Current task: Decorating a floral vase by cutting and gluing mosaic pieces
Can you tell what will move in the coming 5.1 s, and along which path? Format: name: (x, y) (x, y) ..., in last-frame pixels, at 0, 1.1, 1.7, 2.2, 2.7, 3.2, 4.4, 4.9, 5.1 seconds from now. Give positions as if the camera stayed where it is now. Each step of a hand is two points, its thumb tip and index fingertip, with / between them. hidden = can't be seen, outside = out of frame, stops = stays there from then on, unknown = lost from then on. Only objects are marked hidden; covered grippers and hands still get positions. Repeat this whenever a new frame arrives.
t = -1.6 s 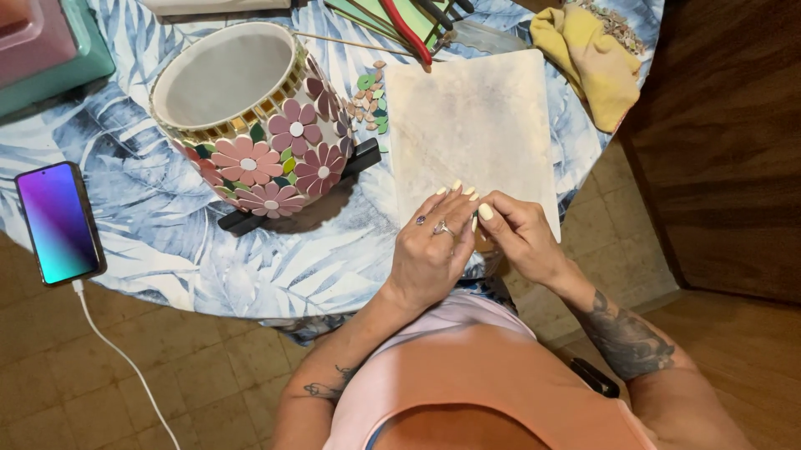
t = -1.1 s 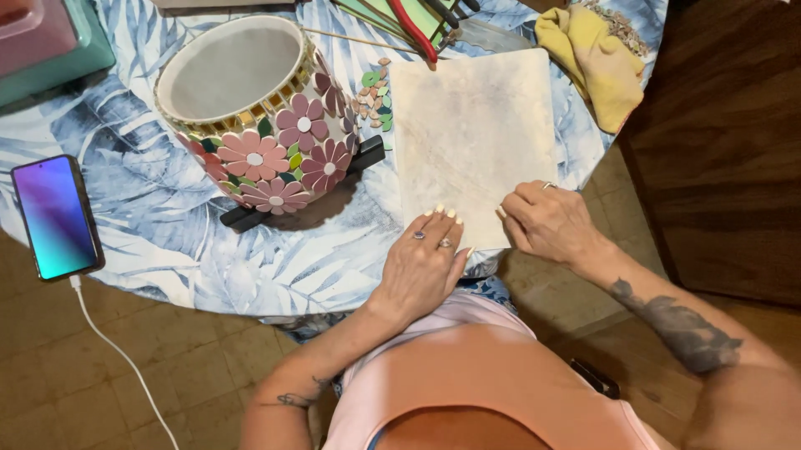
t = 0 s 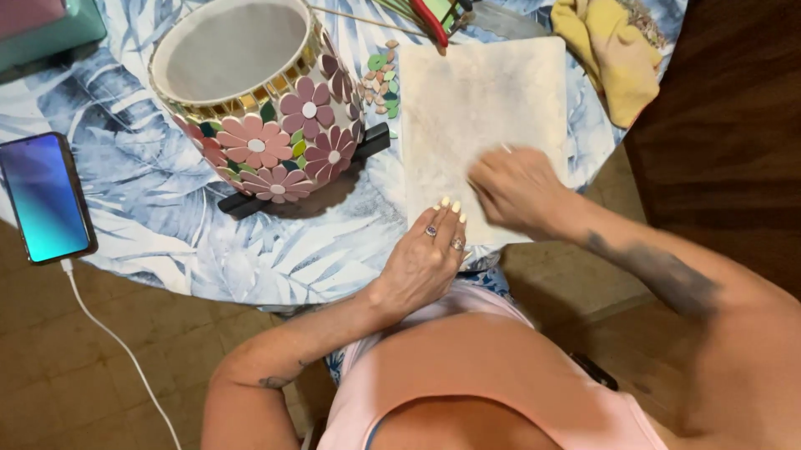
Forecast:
left hand: (473, 247)/(467, 216) (491, 267)/(468, 217) (487, 265)/(467, 214) (489, 208)/(485, 174) (480, 194)/(494, 161) (483, 201)/(488, 171) (475, 239)/(459, 201) (474, 253)/(457, 202) (474, 268)/(459, 203)
right hand: (473, 179)/(485, 179) (467, 168)/(482, 170) (466, 162)/(479, 164) (502, 187)/(500, 209) (494, 171)/(492, 198) (498, 174)/(498, 192) (432, 123)/(442, 128) (423, 101)/(433, 111) (495, 188)/(502, 191)

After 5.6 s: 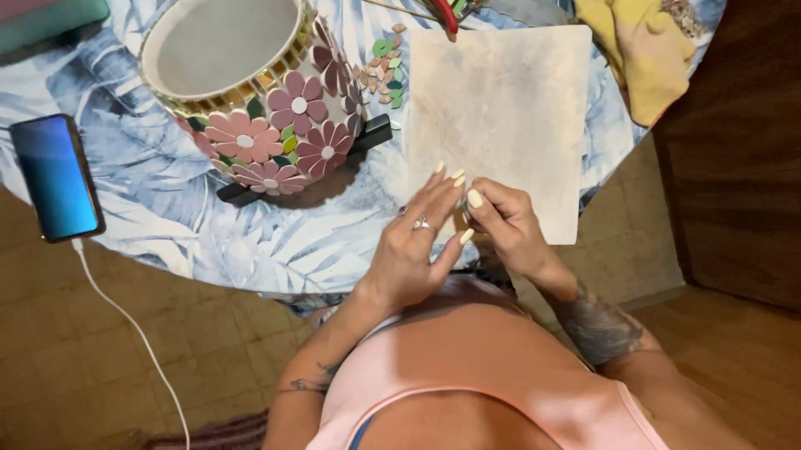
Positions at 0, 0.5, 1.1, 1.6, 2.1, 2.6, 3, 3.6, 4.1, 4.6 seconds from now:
left hand: (467, 233)/(462, 185) (451, 226)/(456, 184) (450, 221)/(460, 192) (446, 225)/(455, 200) (461, 234)/(459, 211) (458, 248)/(457, 218) (464, 256)/(454, 218) (469, 272)/(452, 216) (476, 274)/(455, 215) (478, 272)/(456, 213)
right hand: (470, 197)/(467, 222) (463, 197)/(456, 228) (460, 200)/(460, 235) (458, 207)/(456, 238) (481, 203)/(491, 216) (458, 158)/(472, 164) (471, 177)/(485, 184) (481, 195)/(494, 200) (477, 185)/(490, 190) (467, 175)/(481, 179)

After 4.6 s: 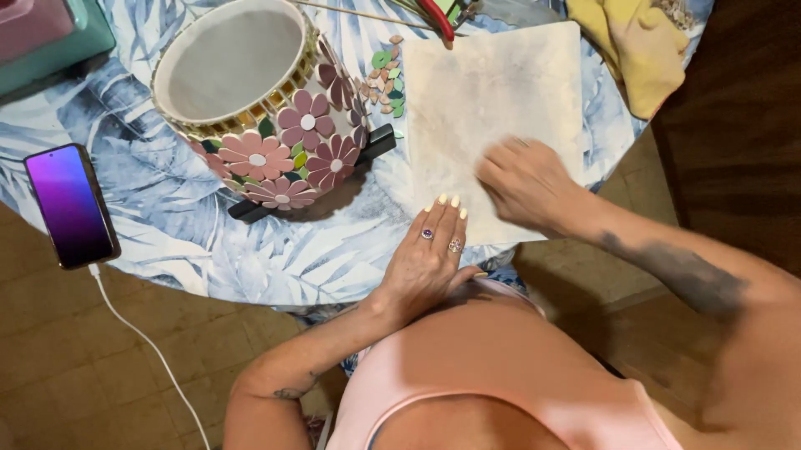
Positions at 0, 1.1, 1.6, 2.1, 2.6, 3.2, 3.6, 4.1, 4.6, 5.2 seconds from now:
small dark green mosaic piece: hidden (490, 191) (486, 196) (491, 197) (489, 200) (479, 208) (481, 198) (486, 201) (491, 203) (472, 203)
left hand: (491, 270)/(466, 212) (475, 212)/(487, 183) (473, 206)/(483, 185) (479, 209)/(487, 189) (477, 212)/(485, 192) (466, 214)/(470, 189) (471, 215)/(476, 184) (476, 198)/(483, 199) (480, 201)/(490, 198) (476, 224)/(474, 217)
right hand: (476, 173)/(490, 177) (491, 189)/(488, 217) (496, 186)/(485, 218) (507, 196)/(491, 218) (500, 195)/(484, 217) (487, 200)/(487, 216) (487, 194)/(481, 215) (490, 197)/(480, 217) (504, 198)/(491, 213) (490, 212)/(482, 201)

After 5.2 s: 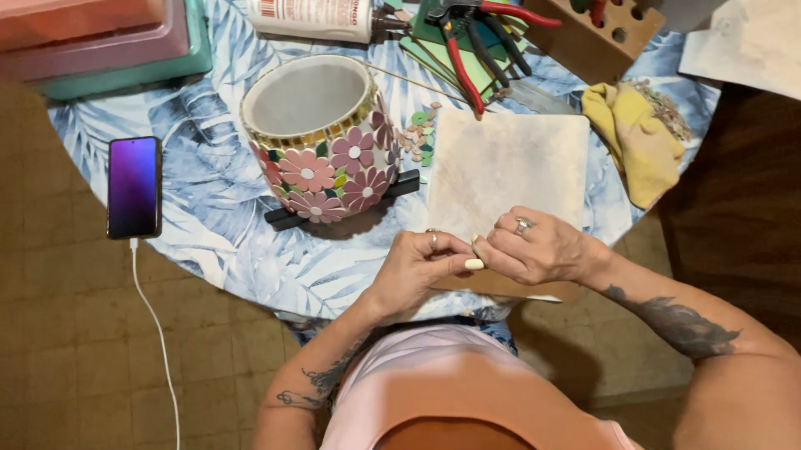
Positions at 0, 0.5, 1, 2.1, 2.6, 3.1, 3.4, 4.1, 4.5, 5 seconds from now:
small dark green mosaic piece: (474, 243) hidden hidden (443, 236) (442, 235) (443, 254) (416, 241) (393, 224) (384, 229) (380, 230)
white glue bottle with red lettering: (317, 18) hidden hidden (597, 154) (598, 154) (390, 32) (371, 42) (344, 50) stops
left hand: (475, 262)/(474, 257) (435, 258)/(435, 246) (429, 241)/(423, 237) (437, 239)/(432, 241) (435, 234)/(429, 245) (438, 260)/(438, 261) (408, 247)/(419, 251) (382, 230)/(398, 228) (382, 229)/(396, 230) (349, 240)/(407, 227)

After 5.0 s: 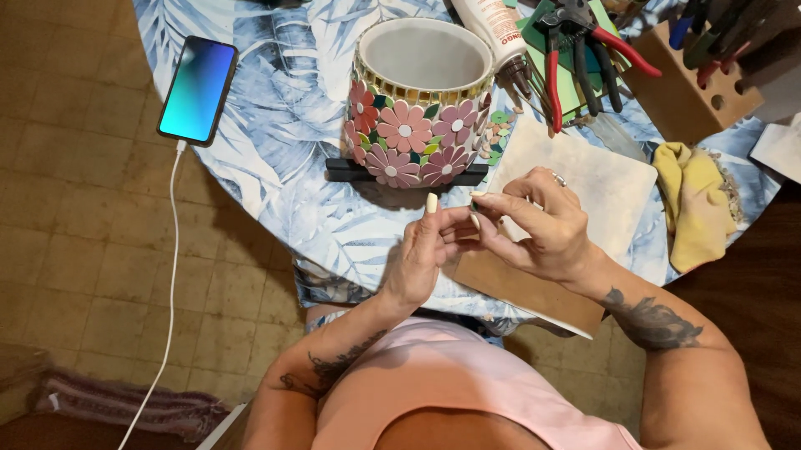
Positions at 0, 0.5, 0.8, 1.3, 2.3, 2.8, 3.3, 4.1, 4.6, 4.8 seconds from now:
small dark green mosaic piece: (473, 206) (462, 179) (437, 155) (432, 155) (428, 152) (435, 153) (430, 153) (450, 154) stops
left hand: (428, 207)/(480, 214) (422, 215)/(469, 212) (395, 228)/(438, 221) (381, 226)/(421, 225) (385, 220)/(423, 229) (386, 223)/(423, 233) (385, 224)/(422, 234) (426, 161)/(424, 92) (435, 154)/(431, 87) (436, 151)/(432, 88)
right hand: (482, 209)/(481, 202) (467, 183)/(466, 173) (447, 159)/(447, 155) (443, 160)/(442, 157) (441, 158)/(439, 154) (445, 164)/(445, 155) (447, 172)/(435, 153) (458, 165)/(470, 152) (450, 154)/(465, 152) (450, 153)/(466, 152)

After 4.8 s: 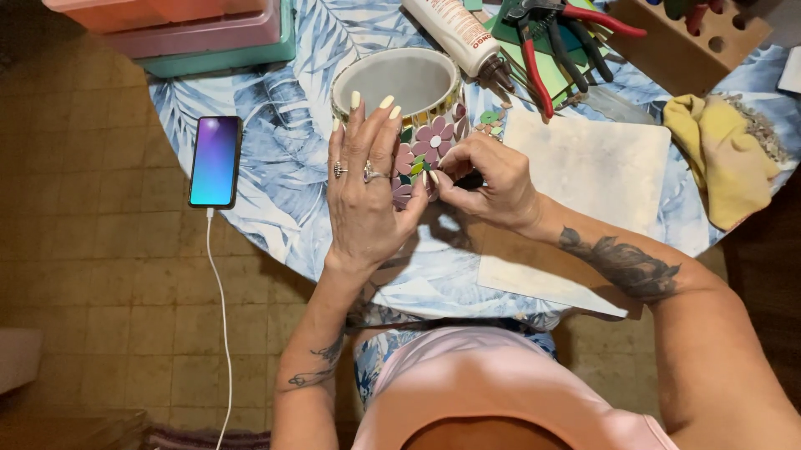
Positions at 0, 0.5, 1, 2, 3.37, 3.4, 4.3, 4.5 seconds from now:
left hand: (420, 172)/(397, 119) (412, 181)/(396, 116) (413, 172)/(397, 115) (414, 173)/(397, 115) (406, 180)/(388, 120) stops
right hand: (434, 170)/(448, 166) (430, 169)/(440, 166) (429, 168)/(439, 167) (428, 166)/(438, 166) (427, 172)/(427, 167) (427, 174)/(427, 166) (423, 179)/(416, 163) (426, 175)/(417, 163)

